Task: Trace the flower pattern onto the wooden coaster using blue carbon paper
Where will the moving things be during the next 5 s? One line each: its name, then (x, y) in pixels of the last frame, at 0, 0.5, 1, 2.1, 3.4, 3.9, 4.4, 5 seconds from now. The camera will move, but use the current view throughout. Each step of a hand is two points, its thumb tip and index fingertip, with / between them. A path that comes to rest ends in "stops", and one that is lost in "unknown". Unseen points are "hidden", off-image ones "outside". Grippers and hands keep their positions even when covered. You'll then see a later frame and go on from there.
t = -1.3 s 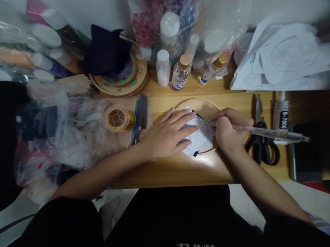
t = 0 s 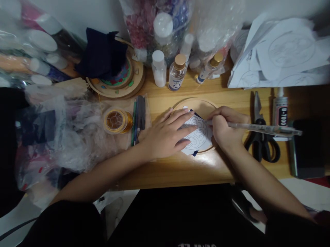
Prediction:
right hand: (215, 117)/(210, 123) (215, 117)/(210, 124) (216, 118)/(209, 124) (215, 118)/(214, 125) (217, 119)/(215, 126) (216, 119)/(213, 125) (216, 119)/(217, 127) (216, 119)/(216, 126)

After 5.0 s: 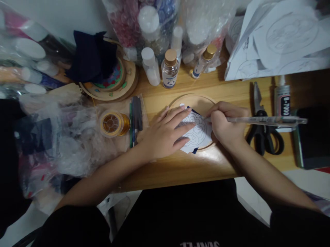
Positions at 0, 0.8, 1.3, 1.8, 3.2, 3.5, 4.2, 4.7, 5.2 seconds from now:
clear plastic pen: (255, 120) (255, 120) (255, 119) (256, 121) (255, 120) (255, 120) (272, 134) (254, 128) (255, 129)
right hand: (214, 114)/(214, 122) (214, 114)/(216, 123) (214, 115)/(217, 124) (214, 114)/(216, 123) (215, 115)/(216, 124) (215, 115)/(214, 124) (225, 115)/(217, 115) (217, 117)/(211, 123) (216, 118)/(211, 124)

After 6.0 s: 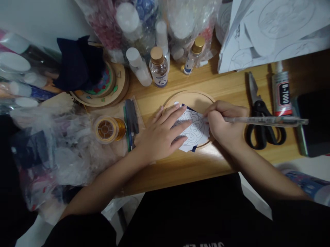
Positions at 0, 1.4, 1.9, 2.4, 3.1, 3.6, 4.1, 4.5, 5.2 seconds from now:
clear plastic pen: (254, 120) (253, 120) (253, 120) (261, 115) (229, 151) (220, 152) (233, 147) (250, 129) (231, 125)
left hand: (184, 137)/(191, 123) (185, 137)/(191, 123) (185, 137)/(191, 123) (185, 137)/(191, 123) (185, 137)/(191, 123) (183, 137)/(184, 109) (182, 138)/(182, 119) stops
right hand: (211, 114)/(209, 122) (211, 115)/(208, 122) (211, 114)/(207, 122) (217, 108)/(213, 111) (205, 131)/(198, 123) (204, 134)/(195, 126) (205, 127)/(196, 123) (209, 114)/(204, 110) (204, 98)/(190, 113)

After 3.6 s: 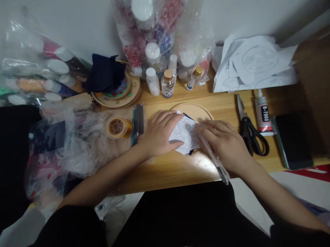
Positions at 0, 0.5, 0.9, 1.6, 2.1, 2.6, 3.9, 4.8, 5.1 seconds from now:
clear plastic pen: (212, 155) (223, 151) (235, 136) (221, 131) (218, 130) (212, 132) (208, 131) stops
left hand: (181, 141)/(185, 117) (181, 143)/(182, 125) (181, 143)/(182, 127) (181, 143)/(182, 127) (178, 135)/(184, 115) (177, 134)/(184, 116) (176, 134)/(182, 118) stops
right hand: (200, 139)/(193, 131) (201, 132)/(194, 129) (205, 122)/(201, 118) (201, 108)/(190, 120) (194, 113)/(186, 122) (186, 122)/(182, 125) stops

